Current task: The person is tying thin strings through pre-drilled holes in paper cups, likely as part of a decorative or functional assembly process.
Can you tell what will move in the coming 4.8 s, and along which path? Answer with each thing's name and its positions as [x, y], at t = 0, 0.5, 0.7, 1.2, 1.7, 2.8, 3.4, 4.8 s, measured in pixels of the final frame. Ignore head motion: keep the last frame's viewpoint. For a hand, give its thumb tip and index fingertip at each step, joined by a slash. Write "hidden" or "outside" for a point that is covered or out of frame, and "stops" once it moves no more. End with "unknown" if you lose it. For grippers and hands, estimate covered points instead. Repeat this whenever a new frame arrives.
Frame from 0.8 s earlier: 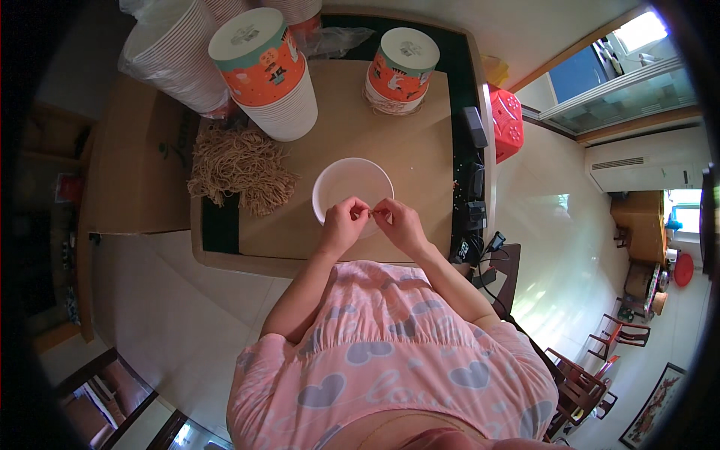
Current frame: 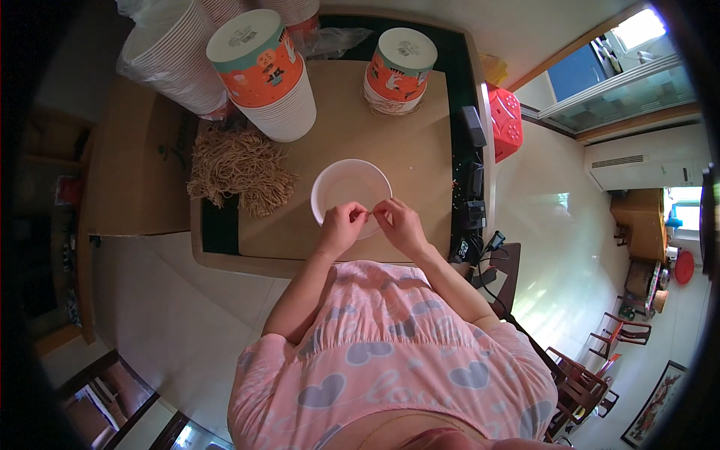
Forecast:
orange paper cup with white interior: [351, 197] [351, 197] [351, 197] [351, 197] [348, 195] [380, 192] [378, 192] [362, 195]
thin tan string: [369, 211] [369, 214] [370, 215] [370, 215] [379, 226] [366, 187] [378, 237] [380, 239]
left hand: [366, 213]/[364, 213] [364, 213]/[363, 214] [364, 214]/[363, 215] [368, 216]/[366, 213] [378, 237]/[375, 239] [359, 214]/[365, 225] [357, 218]/[366, 226] [366, 231]/[361, 224]
right hand: [379, 215]/[377, 210] [377, 218]/[378, 214] [379, 217]/[380, 214] [377, 218]/[377, 214] [387, 225]/[386, 222] [380, 151]/[378, 145] [400, 242]/[396, 241] [397, 235]/[395, 235]

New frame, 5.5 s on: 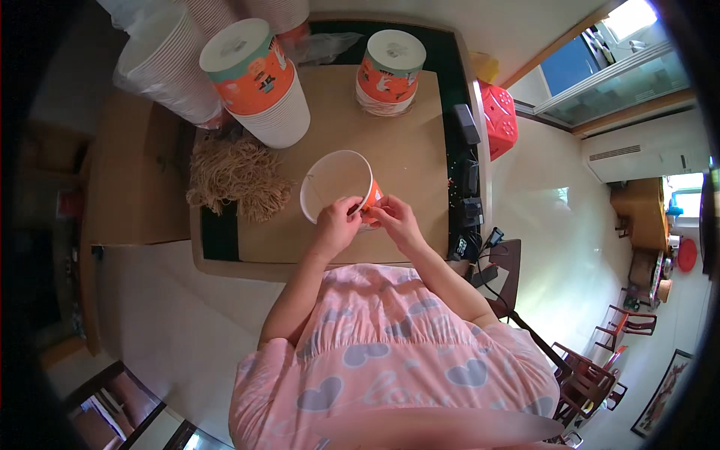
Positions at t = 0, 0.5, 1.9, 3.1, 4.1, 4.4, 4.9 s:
orange paper cup with white interior: [341, 190] [345, 197] stops
thin tan string: [362, 210] [378, 218] [379, 215] stops
left hand: [359, 213]/[362, 202] [373, 217]/[375, 212] [381, 222]/[379, 222] [373, 209]/[375, 214] [374, 213]/[376, 214] [373, 212]/[376, 207] [366, 210]/[366, 208]
right hand: [372, 209]/[371, 208] [381, 214]/[382, 215] [388, 212]/[388, 210] [384, 218]/[382, 212] [381, 216]/[383, 213] [383, 214]/[383, 211] [378, 219]/[380, 205]

